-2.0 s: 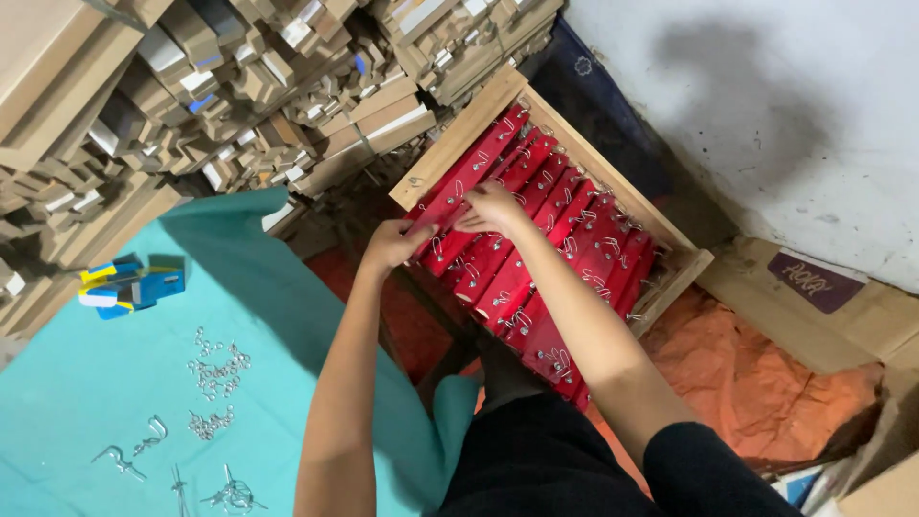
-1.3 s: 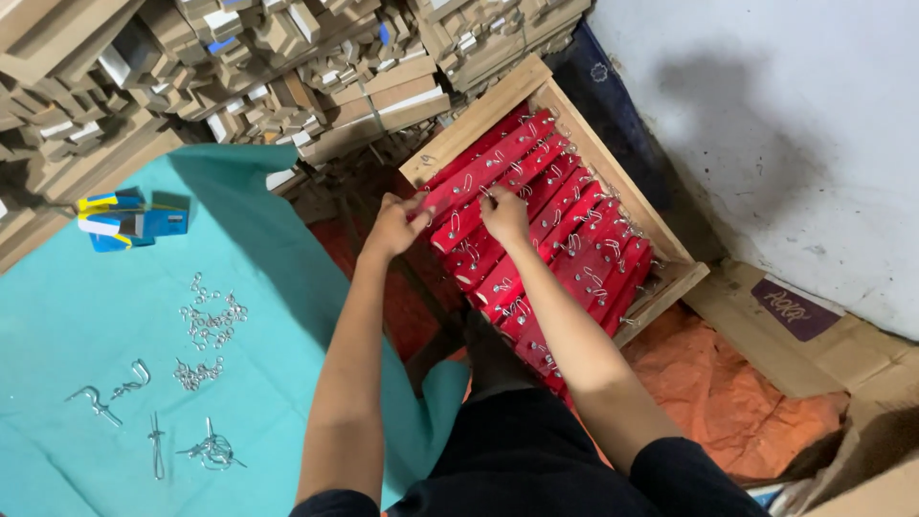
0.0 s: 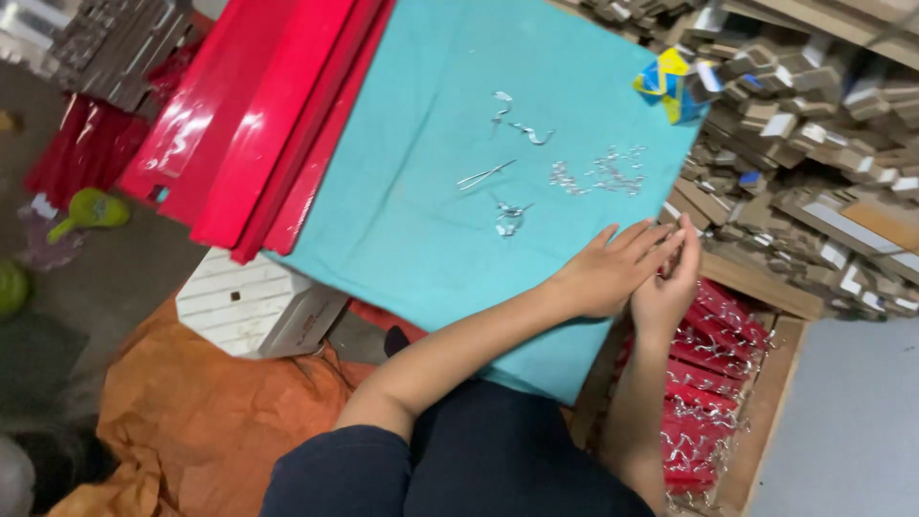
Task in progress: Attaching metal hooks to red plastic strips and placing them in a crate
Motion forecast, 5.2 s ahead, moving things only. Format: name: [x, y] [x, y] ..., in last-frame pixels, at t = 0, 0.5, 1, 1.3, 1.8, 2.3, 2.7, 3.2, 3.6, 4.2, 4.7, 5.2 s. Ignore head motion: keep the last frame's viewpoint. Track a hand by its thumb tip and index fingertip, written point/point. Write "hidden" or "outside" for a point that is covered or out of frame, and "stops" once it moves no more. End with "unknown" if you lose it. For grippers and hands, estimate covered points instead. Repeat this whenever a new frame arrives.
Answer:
small bunch of metal hooks: [510, 218] [510, 218] [510, 218] [510, 218] [510, 218] [513, 178] [516, 173] [531, 177] [529, 187] [527, 187] [524, 187] [519, 174]
left hand: [613, 284]/[672, 240] [451, 257]/[466, 209] [408, 234]/[416, 194] [404, 233]/[416, 190] [432, 224]/[440, 175] [493, 196]/[505, 152] [498, 193]/[505, 167] [492, 187]/[496, 173] [492, 172]/[493, 171] [486, 171]/[489, 138] [475, 170]/[490, 146] [478, 171]/[490, 148]
right hand: [657, 244]/[683, 217] [454, 220]/[463, 187] [421, 221]/[418, 192] [424, 223]/[427, 191] [501, 221]/[515, 187] [509, 184]/[533, 154] [521, 177]/[545, 147] [548, 177]/[550, 159] [559, 182]/[553, 166] [521, 183]/[526, 157] [526, 188]/[536, 152] [535, 159]/[541, 151]

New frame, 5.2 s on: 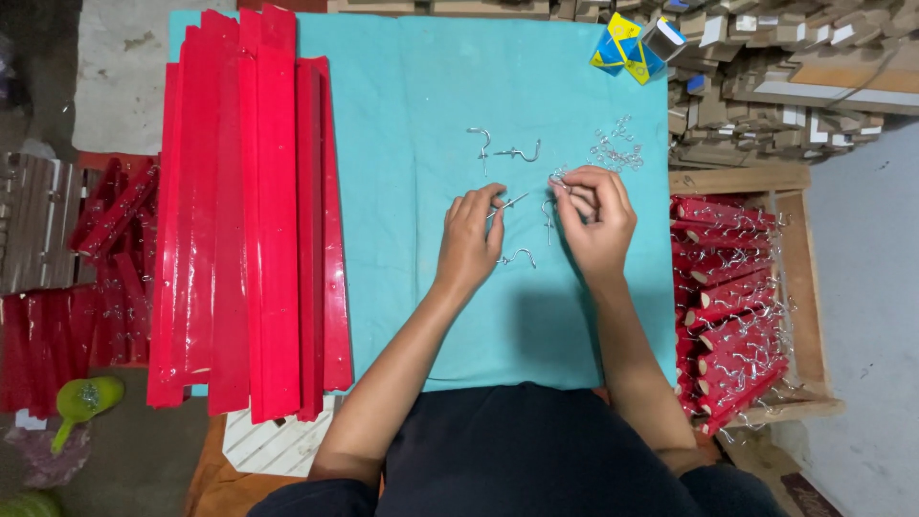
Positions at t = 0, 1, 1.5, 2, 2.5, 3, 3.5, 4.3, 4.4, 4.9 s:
small bunch of metal hooks: [551, 205] [547, 224] [510, 211] [505, 220] [502, 226] [499, 232] [509, 224] [522, 210] [522, 205] [531, 214]
metal screw hook: [520, 154] [520, 154] [520, 154] [516, 154] [518, 156] [521, 189] hidden hidden hidden hidden
metal screw hook: [484, 142] [484, 142] [484, 142] [484, 142] [483, 167] [493, 205] hidden hidden hidden hidden
left hand: [498, 214]/[503, 189] [506, 226]/[515, 214] [504, 223]/[509, 213] [489, 216]/[493, 185] [480, 208]/[477, 182] [439, 206]/[439, 185] [406, 202]/[408, 186] [511, 209]/[521, 190] [507, 207]/[518, 186] [526, 222]/[539, 195]
right hand: [562, 186]/[567, 177] [560, 165]/[583, 175] [519, 181]/[524, 183] [496, 199]/[505, 160] [483, 201]/[486, 185] [488, 262]/[492, 221] [496, 230]/[503, 213] [510, 215]/[520, 194] [514, 210]/[524, 192] [535, 204]/[544, 185]

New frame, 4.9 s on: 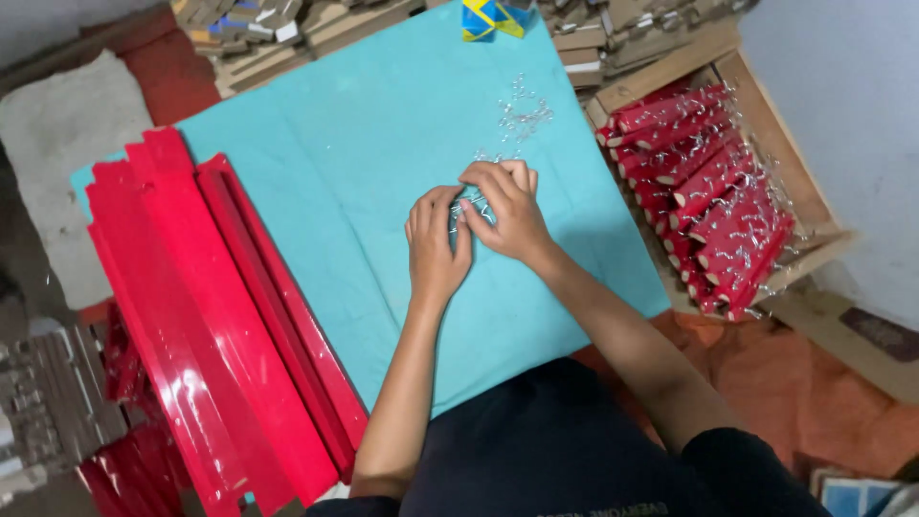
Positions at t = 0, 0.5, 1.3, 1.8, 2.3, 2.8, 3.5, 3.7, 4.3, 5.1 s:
small bunch of metal hooks: [471, 205] [450, 213] [450, 213] [450, 213] [450, 213] [450, 213] hidden hidden hidden hidden
large pile of metal hooks: hidden hidden hidden hidden hidden hidden [411, 255] [411, 255] [411, 255] [453, 265]
left hand: [463, 221]/[462, 192] [527, 243]/[536, 209] [749, 209]/[763, 196] [719, 203]/[725, 182] [698, 190]/[701, 192] [707, 194]/[705, 198] [712, 198]/[707, 200] [714, 196]/[720, 190] [603, 206]/[595, 170] [474, 299]/[406, 247]
right hand: [461, 203]/[460, 182] [546, 209]/[543, 194] [767, 215]/[774, 202] [722, 205]/[730, 196] [711, 211]/[710, 203] [725, 210]/[729, 213] [723, 219]/[719, 215] [729, 208]/[730, 200] [621, 184]/[618, 148] [446, 280]/[440, 243]

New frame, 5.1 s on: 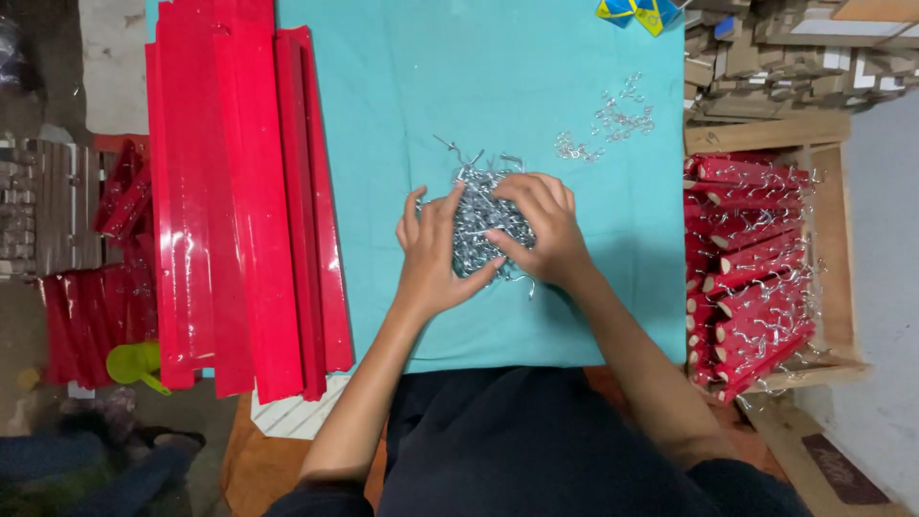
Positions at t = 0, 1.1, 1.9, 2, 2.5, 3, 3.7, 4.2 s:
large pile of metal hooks: [488, 227] [537, 247] [562, 247] [558, 248] [536, 247] stops
long red plastic strip: hidden hidden hidden hidden [294, 200] [273, 208] [338, 204] [397, 172]
left hand: [503, 264]/[460, 186] [507, 189]/[491, 150] [511, 222]/[518, 177] [486, 220]/[489, 180] [282, 278]/[274, 248] [284, 301]/[260, 249] [298, 298]/[293, 249] [309, 294]/[308, 239]
right hand: [484, 235]/[493, 196] [527, 247]/[540, 199] [568, 249]/[581, 200] [570, 240]/[579, 197] [377, 276]/[363, 262] [283, 226]/[310, 223] [343, 190]/[371, 203] [401, 155]/[422, 163]

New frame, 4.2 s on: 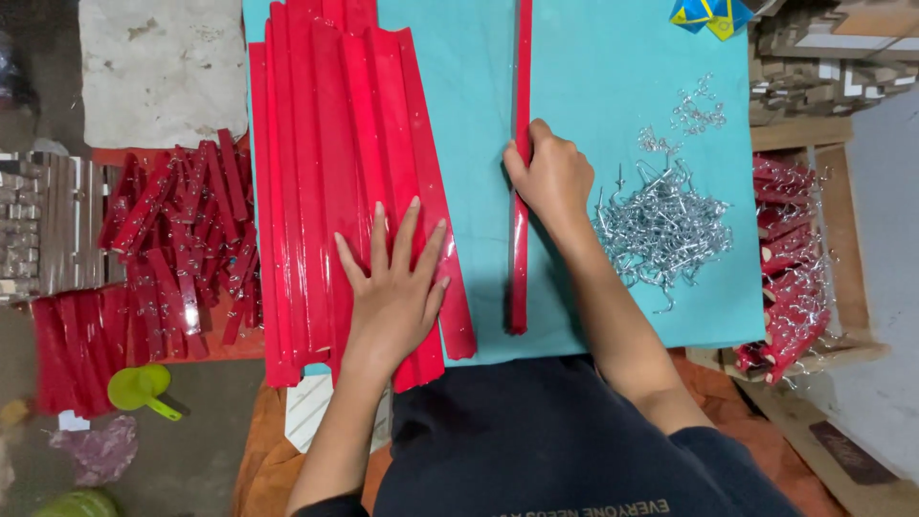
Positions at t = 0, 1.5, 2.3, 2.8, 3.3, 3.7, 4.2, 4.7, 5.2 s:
small metal screw eye: hidden [537, 41] [530, 29] stops
left hand: [443, 279]/[444, 224] [537, 198]/[548, 137] [538, 199]/[545, 141] stops
right hand: [514, 147]/[532, 154] [550, 28]/[545, 19] [531, 28]/[534, 31] [528, 32]/[539, 44] [521, 33]/[530, 28] [526, 33]/[539, 39] [532, 38]/[537, 33] [540, 33]/[520, 13] [527, 35]/[538, 35]

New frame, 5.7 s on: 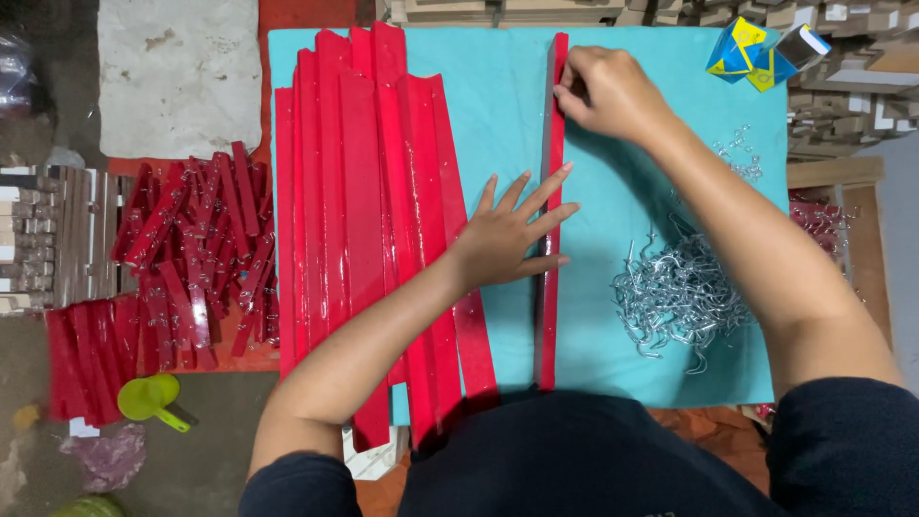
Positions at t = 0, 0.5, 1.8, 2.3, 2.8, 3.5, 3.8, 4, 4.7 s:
small metal screw eye: hidden hidden hidden hidden [703, 175] [572, 295] [569, 312] [565, 323] [559, 327]
left hand: [570, 261]/[575, 206] [569, 262]/[574, 207] [569, 262]/[581, 203] [538, 326]/[551, 295] [545, 316]/[550, 293] [559, 339]/[599, 238] [557, 351]/[600, 247] [556, 357]/[600, 257] [552, 346]/[596, 261]
right hand: [561, 90]/[573, 87] [561, 96]/[566, 87] [570, 88]/[587, 101] [711, 180]/[726, 178] [711, 174]/[710, 175] [577, 300]/[573, 297] [573, 320]/[570, 311] [570, 327]/[569, 319] [558, 328]/[568, 332]

